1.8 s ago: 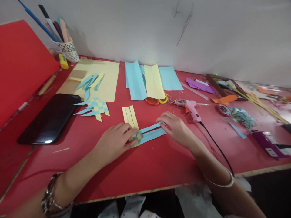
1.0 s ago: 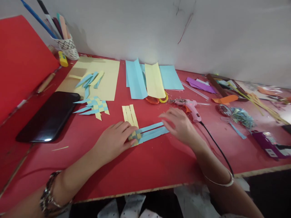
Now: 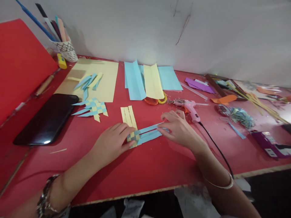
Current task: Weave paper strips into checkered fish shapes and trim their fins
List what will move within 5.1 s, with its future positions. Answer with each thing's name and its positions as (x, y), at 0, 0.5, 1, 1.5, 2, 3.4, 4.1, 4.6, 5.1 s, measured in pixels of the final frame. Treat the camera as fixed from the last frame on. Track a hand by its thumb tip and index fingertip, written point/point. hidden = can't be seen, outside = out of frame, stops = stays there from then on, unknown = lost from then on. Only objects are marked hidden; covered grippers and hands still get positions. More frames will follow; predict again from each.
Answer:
woven blue and yellow paper strips: (136, 134) (137, 134) (138, 134) (136, 144) (136, 144) (136, 145) (136, 145) (137, 132) (137, 132)
left hand: (132, 139)/(135, 132) (135, 143)/(135, 133) (130, 139)/(133, 131) (131, 137)/(136, 136) (135, 144)/(137, 136) (136, 141)/(140, 135) (135, 136)/(143, 135) (122, 121)/(126, 124) (124, 125)/(128, 126)
right hand: (158, 128)/(159, 131) (143, 147)/(138, 128) (140, 147)/(134, 131) (146, 141)/(140, 132) (153, 133)/(147, 127) (156, 131)/(154, 126) (152, 129)/(149, 129) (174, 112)/(170, 114) (194, 111)/(192, 111)

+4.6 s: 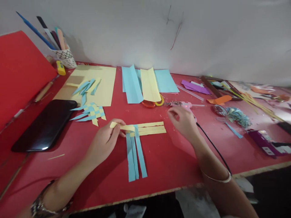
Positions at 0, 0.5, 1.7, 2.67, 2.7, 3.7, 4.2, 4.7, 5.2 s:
pink hot glue gun: (186, 106) (186, 105) (154, 113) (156, 112) (156, 112) (162, 112) (169, 111) (177, 111) (179, 111)
right hand: (171, 113)/(167, 116) (190, 113)/(189, 112) (158, 124)/(160, 119) (162, 121)/(163, 116) (161, 122)/(162, 117) (168, 119)/(168, 114) (176, 117)/(174, 114) (183, 117)/(180, 116) (186, 118)/(183, 117)

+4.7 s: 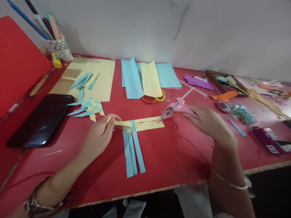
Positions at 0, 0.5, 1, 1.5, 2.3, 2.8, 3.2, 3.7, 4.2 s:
pink hot glue gun: (179, 107) (182, 107) (190, 104) (191, 108) stops
left hand: (115, 118)/(120, 122) (115, 118)/(119, 123) (115, 118)/(119, 124) (128, 131)/(131, 122) (130, 136)/(133, 123) stops
right hand: (185, 114)/(182, 112) (188, 114)/(185, 113) (192, 112)/(192, 110) (160, 118)/(158, 106) (161, 119)/(158, 121) (160, 121)/(157, 122) (160, 121)/(156, 123) (161, 121)/(157, 124) (150, 127)/(146, 124)

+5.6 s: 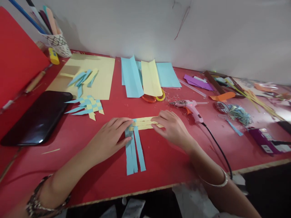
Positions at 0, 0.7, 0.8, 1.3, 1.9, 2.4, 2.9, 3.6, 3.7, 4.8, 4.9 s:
woven blue and yellow paper strips: (135, 128) (135, 128) (134, 129) (134, 129) (133, 131) (133, 143) (112, 119) (121, 120) (119, 120) (123, 125) (121, 124)
pink hot glue gun: (191, 108) (191, 108) (191, 108) (191, 108) (191, 108) (191, 108) (191, 108) (200, 104) (200, 104) (200, 107) (200, 107)
folded yellow paper sheet: (151, 78) (151, 78) (151, 78) (151, 78) (151, 78) (151, 78) (151, 78) (151, 78) (151, 78) (146, 67) (138, 72)
left hand: (130, 135)/(133, 123) (130, 136)/(133, 123) (130, 136)/(133, 123) (127, 130)/(129, 119) (126, 130)/(128, 118) (132, 137)/(136, 127) (107, 110)/(109, 107) (113, 117)/(119, 110) (111, 116)/(115, 109) (115, 119)/(118, 113) (114, 118)/(116, 112)
right hand: (154, 123)/(154, 124) (160, 119)/(157, 116) (162, 118)/(157, 116) (165, 117)/(161, 118) (165, 117)/(160, 118) (166, 119)/(158, 122) (178, 109)/(173, 107) (203, 111)/(201, 110) (203, 110)/(200, 110) (154, 79)/(153, 65) (146, 81)/(146, 69)

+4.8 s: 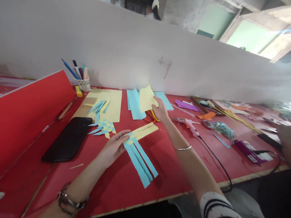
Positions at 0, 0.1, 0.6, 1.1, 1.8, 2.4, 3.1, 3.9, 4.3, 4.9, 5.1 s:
woven blue and yellow paper strips: (133, 141) (132, 140) (132, 139) (131, 140) (130, 138) (128, 137) (125, 133) (122, 130) (119, 128) (120, 129) (121, 130)
scissors with red and yellow handles: (153, 116) (153, 116) (155, 117) (152, 116) (167, 107) (168, 96) (168, 113) (154, 138) (155, 140) stops
folded yellow paper sheet: (147, 98) (141, 101) (141, 102) (141, 102) (147, 100) (139, 104) (130, 107) stops
folded blue paper sheet: (135, 105) (135, 105) (135, 105) (135, 105) (134, 98) (153, 103) (146, 112) stops
left hand: (127, 136)/(130, 132) (127, 135)/(129, 131) (127, 135)/(128, 130) (127, 136)/(128, 131) (125, 135)/(127, 129) (124, 133)/(125, 127) (120, 132)/(122, 131) (121, 131)/(120, 129) (118, 127)/(116, 126) (120, 129)/(117, 125) (123, 130)/(121, 127)
right hand: (153, 106)/(151, 97) (147, 107)/(146, 99) (155, 109)/(153, 107) (149, 117)/(151, 117) (170, 109)/(168, 107) (174, 101)/(170, 97) (162, 120)/(168, 122) (158, 146)/(156, 140) (156, 149)/(157, 142) (153, 151)/(155, 141) (153, 151)/(156, 143)

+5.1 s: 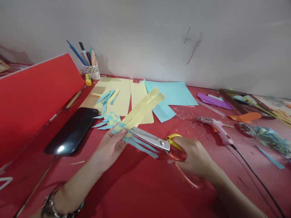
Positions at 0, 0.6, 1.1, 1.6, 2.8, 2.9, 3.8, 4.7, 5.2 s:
woven blue and yellow paper strips: (126, 129) (126, 129) (126, 129) (127, 129) (120, 123) (119, 123) (119, 126) (121, 127) (122, 127)
left hand: (129, 129)/(127, 125) (129, 128)/(126, 127) (127, 128)/(127, 124) (128, 127)/(126, 125) (123, 128)/(121, 128) (124, 127)/(121, 128) (124, 131)/(123, 129) (127, 126)/(124, 129) (128, 127)/(126, 125)
right hand: (165, 159)/(171, 149) (165, 161)/(175, 156) (166, 160)/(179, 157) (168, 155)/(183, 153) (168, 155)/(168, 144) (168, 154)/(168, 145) (169, 154)/(169, 142) (169, 151)/(169, 143) (169, 152)/(170, 144)

